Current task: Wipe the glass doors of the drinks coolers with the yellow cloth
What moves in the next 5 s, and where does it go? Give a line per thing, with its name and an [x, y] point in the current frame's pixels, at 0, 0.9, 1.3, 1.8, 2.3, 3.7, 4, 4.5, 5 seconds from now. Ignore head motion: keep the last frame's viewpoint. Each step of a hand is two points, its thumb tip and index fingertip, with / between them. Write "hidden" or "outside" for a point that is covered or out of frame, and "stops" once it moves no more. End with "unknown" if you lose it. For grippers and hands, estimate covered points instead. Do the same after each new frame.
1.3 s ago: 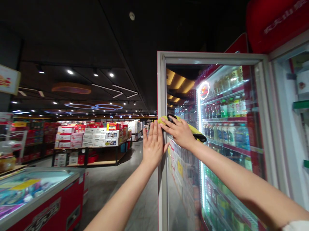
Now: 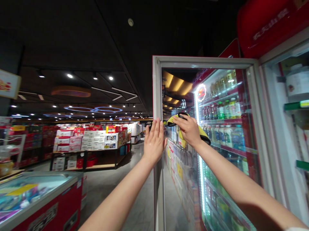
yellow cloth with black trim: [186, 128] [185, 131] [184, 110] [189, 112] [201, 109] [248, 104] [256, 97] [251, 83] [248, 86]
red-framed glass cooler door: [211, 168] [210, 171] [210, 169] [209, 166] [210, 161] [203, 136] [207, 135] [209, 132] [207, 135]
left hand: [165, 138]/[162, 121] [164, 139]/[161, 121] [161, 137]/[165, 121] [164, 134]/[167, 120] [183, 128]/[183, 112] [222, 111]/[226, 94] [221, 110]/[224, 95] [220, 109]/[221, 95] [218, 110]/[220, 96]
right hand: [179, 124]/[171, 119] [172, 133]/[165, 128] [170, 110]/[166, 101] [175, 107]/[173, 98] [191, 103]/[190, 94] [236, 96]/[236, 87] [242, 93]/[242, 84] [245, 79]/[245, 71] [237, 83]/[237, 75]

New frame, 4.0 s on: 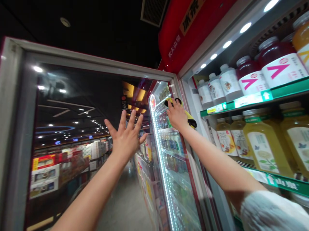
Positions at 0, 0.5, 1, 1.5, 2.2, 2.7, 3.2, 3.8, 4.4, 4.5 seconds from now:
yellow cloth with black trim: [180, 113] [176, 99] [173, 103] [159, 104] [120, 116] [91, 131] [77, 134] [75, 137] [72, 122] [73, 134]
red-framed glass cooler door: [123, 173] [126, 168] [125, 171] [125, 186] [127, 198] [123, 202] [118, 200] [107, 207] [94, 223] [93, 227]
left hand: [146, 132]/[144, 115] [145, 132]/[143, 116] [144, 132]/[143, 116] [145, 136]/[142, 119] [90, 160]/[92, 137] [60, 181]/[63, 157] [62, 181]/[62, 159] [56, 186]/[56, 162] [48, 192]/[47, 164] [47, 192]/[46, 164]
right hand: [168, 109]/[169, 101] [170, 96]/[170, 88] [163, 100]/[163, 92] [148, 100]/[146, 91] [95, 113]/[89, 103] [58, 135]/[50, 126] [59, 137]/[29, 131] [57, 138]/[27, 130] [55, 125]/[25, 116] [60, 139]/[23, 132]

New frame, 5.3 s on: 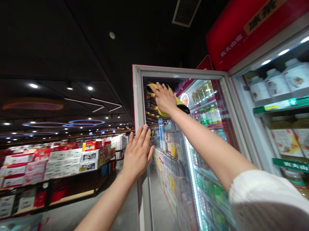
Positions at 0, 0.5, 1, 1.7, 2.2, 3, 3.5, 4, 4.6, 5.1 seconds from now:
yellow cloth with black trim: [167, 100] [184, 113] [180, 144] [175, 124] [166, 74] [162, 64] [185, 36] hidden hidden hidden
red-framed glass cooler door: [194, 175] [198, 183] [205, 195] [229, 198] [227, 228] outside hidden hidden hidden hidden
left hand: [152, 145]/[151, 129] [152, 146]/[150, 129] [153, 149]/[148, 129] [153, 160]/[149, 136] [163, 168]/[156, 138] [179, 183]/[168, 143] [205, 229]/[174, 172] unknown
right hand: [159, 98]/[152, 88] [175, 108]/[172, 97] [170, 141]/[158, 131] [168, 119]/[155, 100] [156, 71]/[139, 48] [133, 63]/[124, 68] [138, 52]/[135, 63] outside unknown

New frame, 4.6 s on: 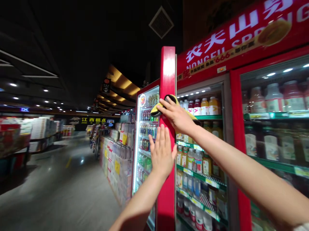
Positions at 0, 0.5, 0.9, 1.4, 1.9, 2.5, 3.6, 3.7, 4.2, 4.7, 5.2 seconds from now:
yellow cloth with black trim: [174, 111] [186, 126] [190, 140] [191, 177] [190, 207] outside [196, 136] [201, 117] [185, 144] [186, 149] [187, 145]
red-framed glass cooler door: [167, 164] [174, 159] [176, 163] [177, 160] [180, 159] [183, 163] [176, 171] [176, 173] [176, 171] [176, 177] [175, 173]
left hand: [173, 145]/[167, 128] [190, 193]/[189, 174] [190, 203]/[192, 184] outside/[194, 227] outside outside outside/[192, 218] outside/[193, 218] outside/[194, 219] [186, 176]/[183, 154] [187, 158]/[193, 139]
right hand: [166, 114]/[155, 106] [176, 129]/[165, 121] [182, 147]/[169, 141] [184, 185]/[171, 182] [184, 210]/[172, 203] outside [200, 125]/[197, 108] [209, 110]/[218, 93] [183, 133]/[180, 122] [184, 136]/[181, 124] [204, 135]/[196, 124]

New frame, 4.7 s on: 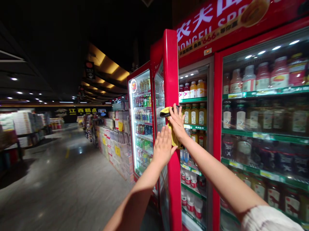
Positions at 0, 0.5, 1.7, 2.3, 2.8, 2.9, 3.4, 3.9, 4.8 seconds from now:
yellow cloth with black trim: [172, 126] [174, 123] [197, 121] [205, 112] [202, 101] [201, 101] [201, 106] [197, 90] [193, 100]
red-framed glass cooler door: [167, 149] [165, 146] [178, 147] [180, 135] [175, 125] [176, 122] stops
left hand: [173, 146]/[169, 129] [174, 133]/[178, 118] [194, 129]/[201, 120] [200, 114]/[207, 106] [203, 109]/[204, 100] [203, 107]/[204, 98] [203, 114]/[203, 105] [197, 94]/[195, 89] [175, 102]/[175, 96]
right hand: [171, 116]/[168, 107] [185, 114]/[181, 106] [199, 135]/[198, 122] [211, 113]/[206, 108] [204, 110]/[201, 102] [205, 107]/[200, 100] [205, 113]/[200, 108] [199, 98]/[193, 92] [195, 101]/[190, 100]

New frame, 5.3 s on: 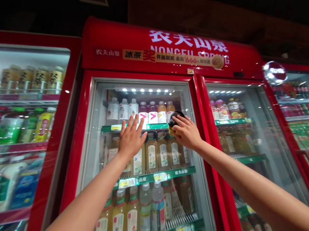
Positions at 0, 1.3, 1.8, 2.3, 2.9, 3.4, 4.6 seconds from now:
yellow cloth with black trim: [177, 124] [170, 97] [144, 115] [113, 122] [88, 122] [88, 149] [46, 112]
left hand: [146, 132]/[145, 118] [146, 136]/[144, 121] [107, 142]/[102, 125] [91, 151]/[77, 133] [89, 160]/[76, 143] [37, 203]/[39, 177] [6, 152]/outside
right hand: [173, 129]/[171, 126] [163, 103]/[162, 94] [141, 119]/[136, 117] [111, 130]/[103, 122] [85, 128]/[81, 119] [84, 165]/[81, 147] [42, 118]/[43, 109]

